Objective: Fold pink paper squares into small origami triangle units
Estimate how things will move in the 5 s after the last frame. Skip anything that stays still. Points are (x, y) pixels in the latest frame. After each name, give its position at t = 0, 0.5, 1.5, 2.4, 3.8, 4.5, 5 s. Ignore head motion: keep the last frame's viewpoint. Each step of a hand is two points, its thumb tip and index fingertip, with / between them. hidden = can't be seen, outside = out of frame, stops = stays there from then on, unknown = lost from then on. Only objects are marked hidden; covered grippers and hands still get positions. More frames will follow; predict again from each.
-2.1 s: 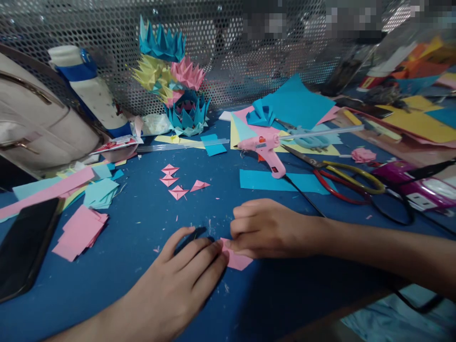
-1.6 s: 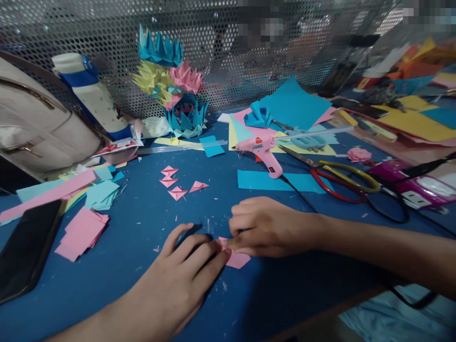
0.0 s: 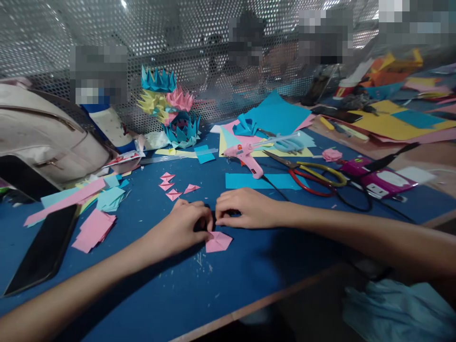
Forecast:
pink origami paper square: (217, 241) (213, 229) stops
left hand: (210, 233)/(210, 232) (207, 222)/(204, 223) (205, 259)/(219, 235) (201, 256)/(219, 234) (199, 256)/(219, 233) (196, 255)/(221, 234) (195, 256)/(221, 235)
right hand: (218, 223)/(222, 225) (217, 222)/(222, 224) (221, 225)/(229, 227) (213, 231)/(217, 229) (229, 234)/(226, 235) (227, 230)/(220, 232) (226, 228)/(212, 224)

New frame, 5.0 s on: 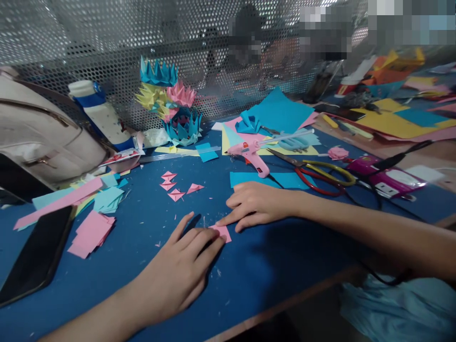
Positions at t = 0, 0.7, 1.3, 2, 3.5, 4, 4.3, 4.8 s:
left hand: (202, 261)/(230, 239) (205, 260)/(229, 238) (205, 265)/(224, 248) (202, 260)/(221, 241) (200, 249)/(219, 242) (204, 257)/(224, 250) (203, 257)/(224, 250) (197, 249)/(220, 243)
right hand: (236, 231)/(219, 226) (241, 247)/(241, 248) (226, 235)/(220, 234) (227, 227)/(218, 221) (236, 239)/(237, 238) (227, 229)/(229, 232) (222, 219)/(223, 219) (223, 222)/(228, 224)

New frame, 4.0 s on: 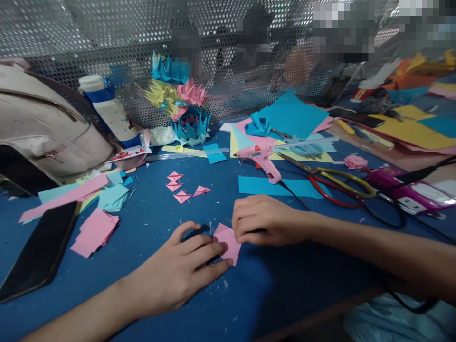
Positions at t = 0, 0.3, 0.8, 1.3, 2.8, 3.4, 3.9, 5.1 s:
left hand: (211, 268)/(233, 261) (211, 269)/(232, 262) (204, 258)/(229, 254) (209, 267)/(230, 254) (209, 263)/(227, 248) (206, 267)/(228, 250) stops
right hand: (237, 240)/(238, 242) (230, 227)/(231, 227) (231, 230)/(237, 233) (227, 229)/(230, 230) (232, 227)/(231, 232) (232, 231)/(227, 231) (239, 237)/(236, 236) (235, 227)/(235, 233)

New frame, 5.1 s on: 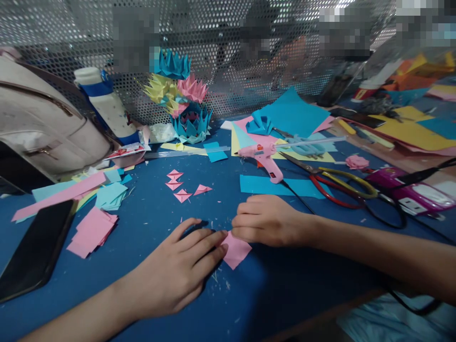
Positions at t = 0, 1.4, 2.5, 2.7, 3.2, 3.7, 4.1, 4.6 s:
right hand: (239, 228)/(237, 234) (237, 240)/(242, 237) (231, 234)/(235, 232) (228, 232)/(231, 232) (228, 232)/(234, 235) (239, 232)/(252, 234) (235, 236)/(240, 228) (233, 233)/(233, 230)

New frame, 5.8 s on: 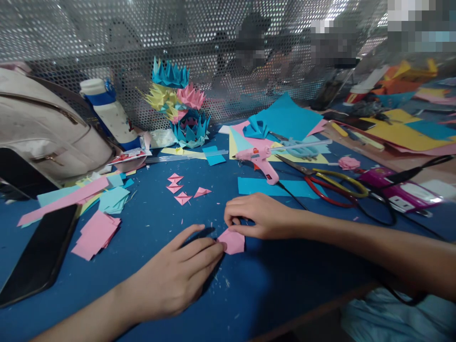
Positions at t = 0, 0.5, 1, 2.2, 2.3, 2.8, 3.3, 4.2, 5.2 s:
pink origami paper square: (232, 241) (246, 263) (238, 262) (219, 234) (218, 235) (219, 235) (219, 237) (217, 243) (215, 241)
left hand: (207, 270)/(227, 255) (210, 275)/(229, 259) (209, 270)/(227, 255) (207, 248)/(219, 245) (208, 250)/(219, 247) (205, 248)/(214, 246) (198, 240)/(210, 238) (213, 292)/(226, 271) (212, 277)/(230, 257)
right hand: (231, 228)/(232, 229) (230, 236)/(230, 239) (231, 241)/(232, 243) (224, 221)/(231, 226) (223, 221)/(232, 227) (230, 226)/(231, 228) (224, 234)/(235, 236) (227, 237)/(238, 241) (226, 246)/(229, 246)

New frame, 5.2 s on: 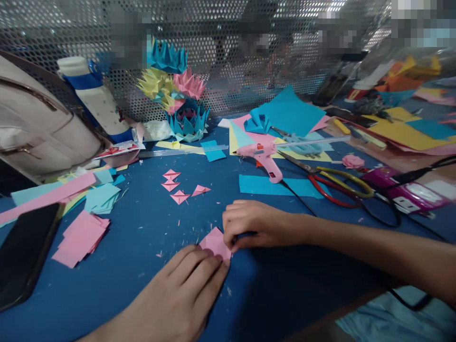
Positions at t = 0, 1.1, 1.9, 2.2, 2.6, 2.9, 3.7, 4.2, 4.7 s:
left hand: (213, 288)/(233, 265) (218, 291)/(232, 262) (219, 293)/(233, 262) (213, 290)/(231, 266) (216, 287)/(231, 264) (212, 286)/(231, 265) (216, 306)/(231, 279) (220, 308)/(235, 276) (221, 321)/(239, 282)
right hand: (229, 253)/(231, 251) (226, 249)/(230, 247) (229, 244)/(230, 243) (230, 247)/(229, 247) (242, 267)/(236, 259) (240, 248)/(233, 245) (223, 252)/(222, 244) (235, 255)/(230, 250) (234, 248)/(229, 245)

